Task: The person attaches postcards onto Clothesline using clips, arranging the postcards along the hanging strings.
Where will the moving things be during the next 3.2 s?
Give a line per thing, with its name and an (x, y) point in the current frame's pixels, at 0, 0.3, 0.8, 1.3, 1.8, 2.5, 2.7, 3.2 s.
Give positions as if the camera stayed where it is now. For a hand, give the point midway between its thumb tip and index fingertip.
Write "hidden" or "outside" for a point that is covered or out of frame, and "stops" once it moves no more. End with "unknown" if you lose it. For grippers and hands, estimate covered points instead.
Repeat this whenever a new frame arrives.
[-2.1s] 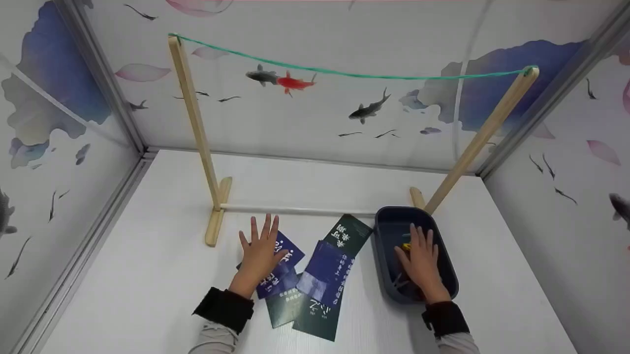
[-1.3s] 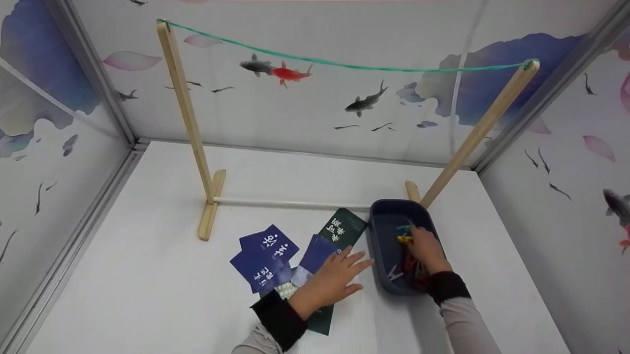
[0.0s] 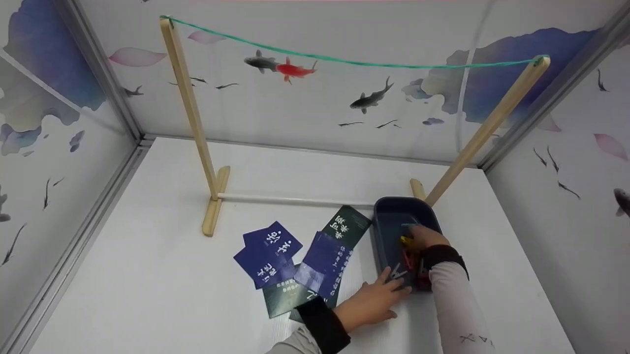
yellow clothespin: (406, 241) (405, 240) (410, 203) (371, 198) (346, 211) (288, 145) (267, 105) (223, 25)
blue postcard with large 生活 lettering: (273, 242) (273, 242) (273, 242) (271, 244) (272, 236) (228, 150) (214, 118) (203, 82)
left hand: (406, 303) (407, 303) (337, 258) (264, 258) (264, 243) (216, 126) (204, 95) (196, 52)
right hand: (410, 242) (409, 239) (415, 203) (375, 196) (348, 205) (291, 147) (270, 110) (234, 24)

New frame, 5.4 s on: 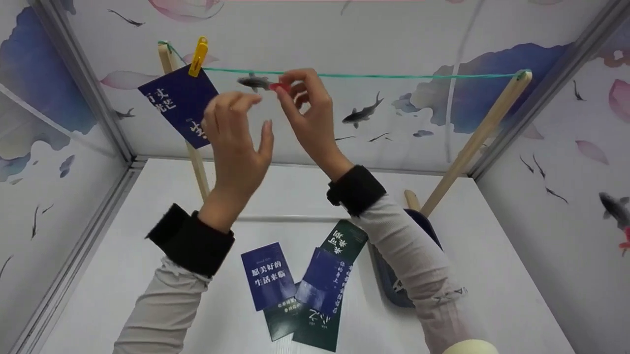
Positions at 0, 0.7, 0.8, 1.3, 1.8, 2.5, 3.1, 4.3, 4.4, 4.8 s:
light blue clothespin: hidden (405, 241) hidden hidden hidden hidden (394, 251) (351, 231) (348, 232) (345, 238)
blue postcard with text along one edge: (323, 281) (323, 281) (323, 281) (323, 281) (323, 281) (323, 281) (323, 281) (327, 282) (327, 282) (323, 268)

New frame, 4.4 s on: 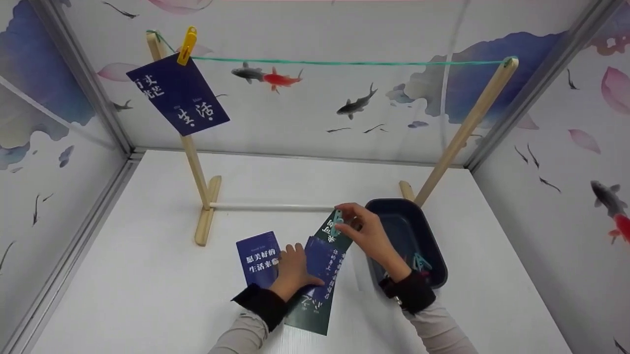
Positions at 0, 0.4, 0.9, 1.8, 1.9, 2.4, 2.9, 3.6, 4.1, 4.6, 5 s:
light blue clothespin: (337, 218) (332, 223) (324, 214) (269, 130) (264, 121) (252, 76) (241, 54) (240, 60) (247, 57) (244, 64) (242, 75)
blue postcard with text along one edge: (319, 268) (315, 255) (301, 230) (246, 145) (240, 135) (231, 115) (227, 106) (229, 104) (236, 102) (236, 109) (232, 116)
left hand: (318, 265) (314, 251) (290, 230) (243, 161) (240, 152) (232, 127) (227, 120) (226, 115) (234, 115) (239, 128) (234, 138)
right hand: (341, 218) (337, 222) (331, 208) (278, 130) (273, 120) (265, 75) (253, 48) (249, 49) (252, 46) (250, 52) (257, 61)

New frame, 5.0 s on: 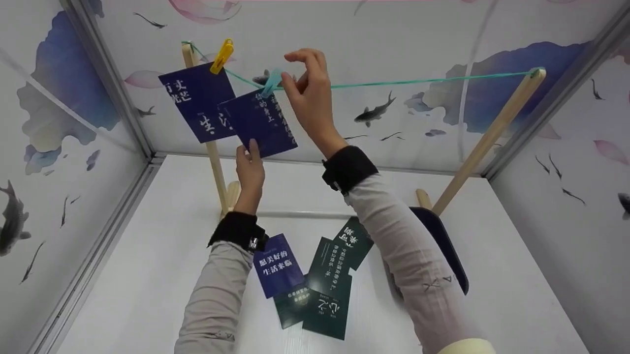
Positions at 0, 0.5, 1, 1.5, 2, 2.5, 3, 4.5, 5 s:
red clothespin: hidden hidden hidden hidden hidden (423, 278) hidden (391, 239) (381, 228)
left hand: (259, 145) (283, 178) (367, 212) (416, 263) (421, 289) (421, 294) (421, 295) (398, 245) (384, 241)
right hand: (289, 70) (326, 123) (368, 153) (402, 180) (401, 214) (418, 268) unknown

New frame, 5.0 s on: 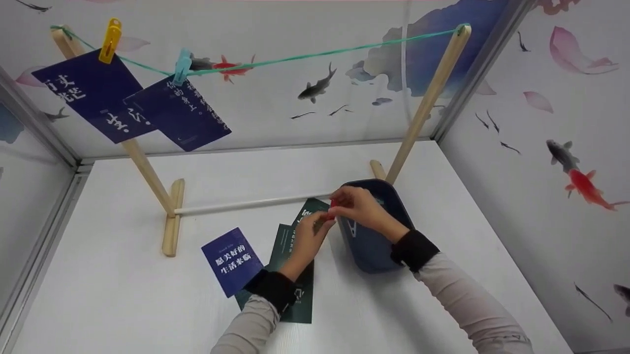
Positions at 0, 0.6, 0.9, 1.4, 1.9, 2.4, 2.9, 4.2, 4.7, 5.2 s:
red clothespin: (334, 206) (330, 202) (326, 204) (323, 203) (311, 193) (296, 141) (268, 73) (253, 66) stops
green postcard with two lines of small text: (285, 250) (292, 253) (292, 253) (279, 241) (268, 209) (256, 164) (241, 122) (243, 115) stops
left hand: (339, 219) (293, 242) (290, 251) (281, 229) (265, 206) (253, 166) (240, 129) (239, 115) (242, 123) (242, 153)
right hand: (334, 205) (332, 200) (328, 202) (325, 203) (314, 190) (298, 138) (270, 72) (248, 53) (246, 47) (254, 55)

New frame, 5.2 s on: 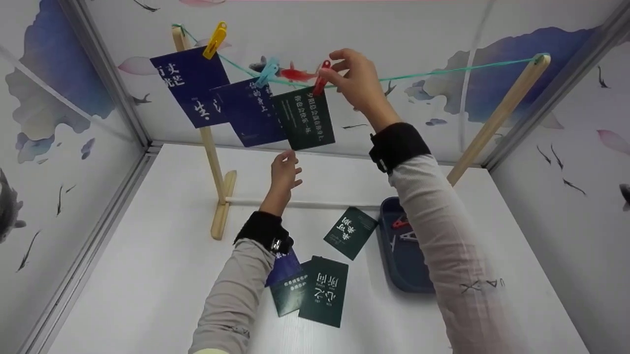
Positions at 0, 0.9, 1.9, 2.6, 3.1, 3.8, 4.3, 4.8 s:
gray clothespin: (408, 237) (408, 237) (408, 237) (408, 237) (404, 238) (416, 207) (358, 204) (347, 209)
green postcard with large 心之所向 lettering: (324, 291) (324, 291) (324, 291) (324, 291) (324, 291) (324, 291) (323, 295) (324, 266)
left hand: (298, 154) (373, 206) (419, 295) (418, 295) (419, 293) (372, 255) (330, 277) (328, 250)
right hand: (331, 67) (378, 127) (422, 223) (412, 238) (411, 238) (417, 207) (363, 204) (345, 204)

